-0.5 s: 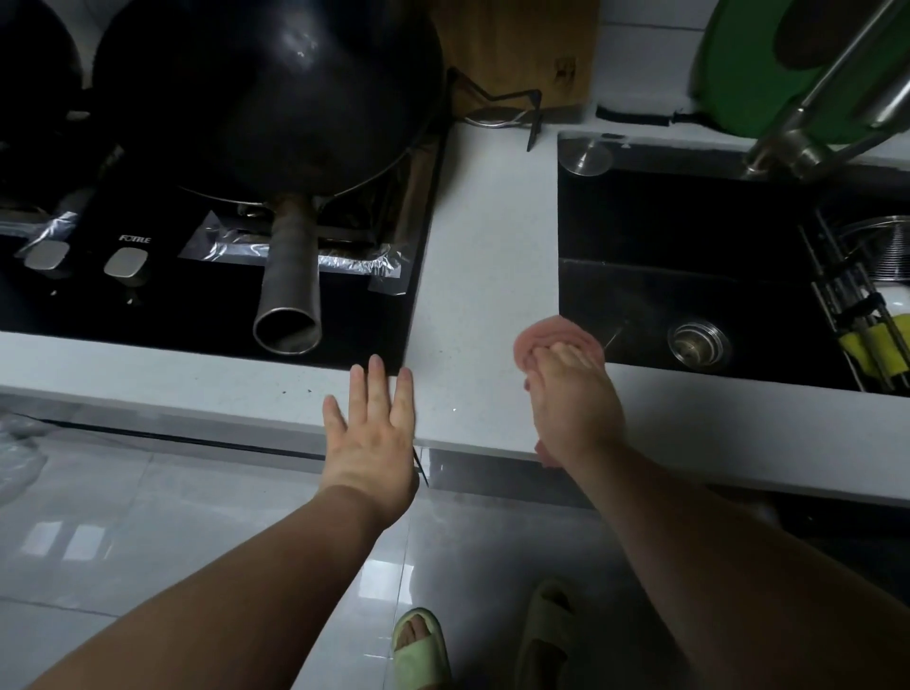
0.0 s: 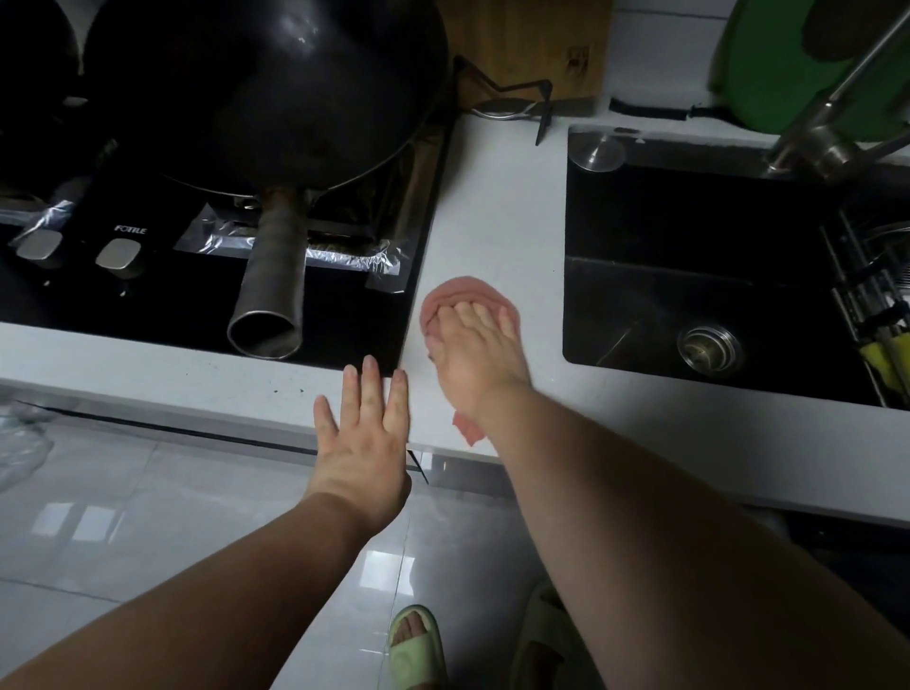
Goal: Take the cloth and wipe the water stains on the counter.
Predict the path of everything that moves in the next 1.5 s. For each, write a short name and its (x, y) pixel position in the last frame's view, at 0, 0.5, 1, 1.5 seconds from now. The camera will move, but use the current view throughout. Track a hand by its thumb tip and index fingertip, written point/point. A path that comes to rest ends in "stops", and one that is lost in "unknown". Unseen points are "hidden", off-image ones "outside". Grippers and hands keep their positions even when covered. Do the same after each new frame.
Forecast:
pink cloth: (468, 324) (601, 382) (863, 252) outside
left hand: (393, 450)/(389, 363) (412, 470)/(395, 365) (758, 257)/(768, 120) outside
right hand: (434, 331)/(438, 314) (570, 397)/(560, 388) (893, 178)/(877, 158) outside

